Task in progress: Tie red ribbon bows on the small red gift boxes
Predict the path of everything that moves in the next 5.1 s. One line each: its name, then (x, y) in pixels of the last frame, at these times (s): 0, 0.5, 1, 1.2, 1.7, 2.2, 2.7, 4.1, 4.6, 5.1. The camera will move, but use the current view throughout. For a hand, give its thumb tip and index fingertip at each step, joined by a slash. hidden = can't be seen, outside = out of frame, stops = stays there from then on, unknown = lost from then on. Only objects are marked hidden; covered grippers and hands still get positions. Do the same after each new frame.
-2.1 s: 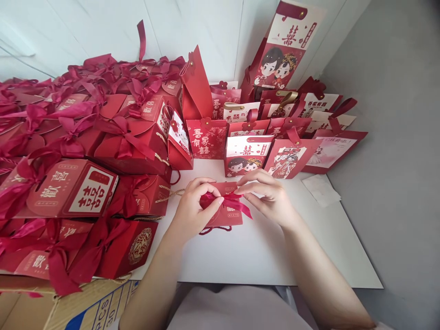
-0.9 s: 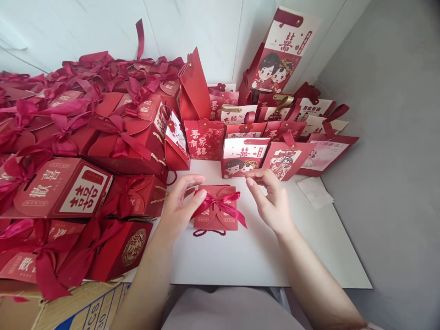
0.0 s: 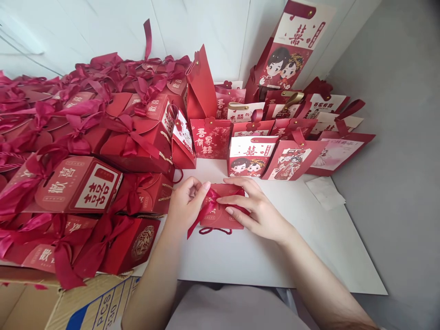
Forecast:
left hand: (209, 184)/(199, 199) (212, 205)/(199, 219) (212, 203)/(205, 216) (211, 204)/(205, 216) (224, 196)/(224, 196) (225, 199)/(224, 201) (223, 194)/(222, 194) (210, 189)/(201, 204) (206, 186)/(200, 200) (200, 184)/(195, 198)
right hand: (230, 208)/(219, 203) (234, 204)/(222, 195) (234, 202)/(222, 200) (234, 204)/(222, 199) (245, 192)/(239, 187) (241, 186)/(234, 193) (252, 183)/(242, 181) (238, 205)/(229, 202) (222, 209)/(217, 211) (233, 217)/(220, 215)

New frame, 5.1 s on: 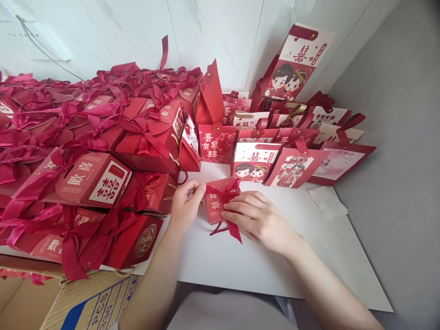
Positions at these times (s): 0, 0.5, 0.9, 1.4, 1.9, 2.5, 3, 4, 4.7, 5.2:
left hand: (205, 185)/(199, 199) (206, 184)/(200, 197) (207, 186)/(202, 177) (222, 192)/(220, 193) (223, 193)/(220, 194) (223, 191)/(220, 192) (222, 187)/(223, 189) (229, 192)/(229, 188) (208, 186)/(204, 188) (211, 191)/(209, 178)
right hand: (236, 219)/(223, 216) (247, 217)/(237, 216) (246, 219)/(236, 219) (247, 216)/(238, 214) (238, 233)/(232, 233) (275, 212)/(278, 199) (248, 189)/(244, 180) (245, 180)/(241, 184) (246, 183)/(243, 183) (251, 179)/(244, 177)

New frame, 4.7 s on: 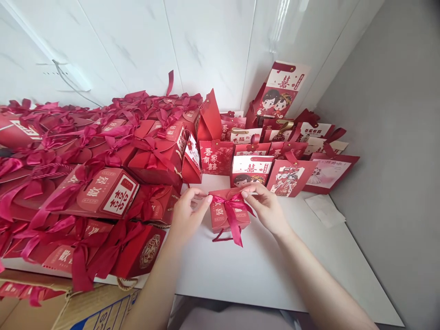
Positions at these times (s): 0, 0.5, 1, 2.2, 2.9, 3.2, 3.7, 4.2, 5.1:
small red gift box with ribbon bow: (229, 209) (228, 209) (226, 211) (227, 207) (222, 210) (219, 211) (223, 212) stops
left hand: (210, 196)/(207, 198) (213, 201)/(210, 188) (183, 191)/(177, 173) (220, 194)/(218, 196) (222, 198)/(216, 209) (219, 191)/(214, 203) (228, 205)/(224, 207) (219, 201)/(224, 199) (229, 206)/(228, 205)
right hand: (244, 192)/(242, 193) (249, 188)/(242, 187) (292, 182)/(308, 164) (246, 194)/(242, 194) (250, 190)/(242, 194) (239, 205)/(236, 198) (237, 195)/(228, 195) (250, 194)/(239, 192) (234, 202)/(234, 206)

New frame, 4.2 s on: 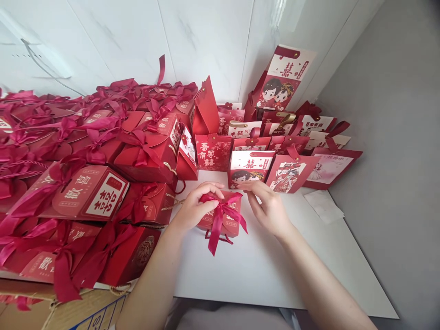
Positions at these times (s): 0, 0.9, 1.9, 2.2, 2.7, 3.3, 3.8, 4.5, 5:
left hand: (217, 201)/(221, 198) (227, 206)/(226, 205) (227, 206)/(225, 207) (225, 205)/(223, 207) (228, 209)/(225, 209) (228, 207)/(224, 209) (226, 203)/(224, 204) (216, 195)/(215, 199) (216, 198)/(215, 200)
right hand: (250, 192)/(237, 190) (232, 201)/(233, 206) (234, 205)/(238, 211) (232, 212)/(233, 217) (228, 202)/(240, 205) (242, 186)/(242, 181) (226, 240)/(224, 227) (224, 211)/(219, 206) (221, 214)/(213, 211)

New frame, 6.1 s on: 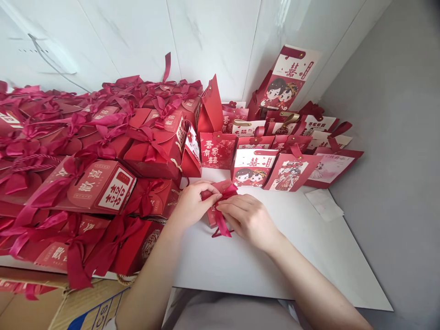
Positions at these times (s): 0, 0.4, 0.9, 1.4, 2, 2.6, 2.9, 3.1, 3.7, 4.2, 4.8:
small red gift box with ribbon bow: (221, 204) (223, 203) (219, 205) (223, 205) (226, 204) (226, 203) (225, 204) (225, 206) (227, 206) (229, 206) (232, 207)
left hand: (220, 194)/(219, 198) (202, 186)/(194, 201) (205, 187)/(196, 204) (210, 192)/(201, 206) (211, 189)/(201, 204) (209, 192)/(199, 206) (209, 192)/(200, 205) (212, 188)/(211, 189) (228, 198)/(222, 194) (229, 197)/(228, 193) (235, 198)/(234, 199)
right hand: (226, 213)/(218, 211) (250, 176)/(246, 182) (238, 184)/(242, 199) (237, 183)/(237, 193) (239, 183)/(240, 192) (238, 185)/(242, 192) (238, 185)/(242, 193) (243, 184)/(239, 192) (240, 187)/(243, 200) (236, 192)/(240, 197) (246, 182)/(248, 189)

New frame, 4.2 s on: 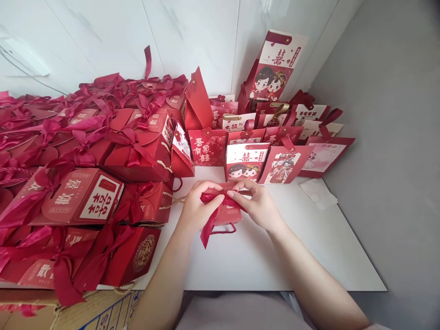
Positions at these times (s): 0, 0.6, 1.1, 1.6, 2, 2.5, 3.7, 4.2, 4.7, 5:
left hand: (223, 196)/(221, 191) (229, 196)/(228, 197) (228, 196)/(226, 197) (223, 193)/(218, 180) (207, 188)/(209, 181) (218, 191)/(221, 185) (230, 193)/(225, 183) (230, 194)/(224, 186) (204, 192)/(209, 182) (203, 186)/(210, 178)
right hand: (229, 190)/(234, 195) (238, 179)/(241, 186) (230, 185)/(235, 191) (238, 179)/(240, 178) (248, 179)/(247, 179) (210, 235)/(202, 239) (248, 195)/(253, 205) (253, 201)/(255, 203) (252, 222)/(241, 178) (243, 212)/(241, 168)

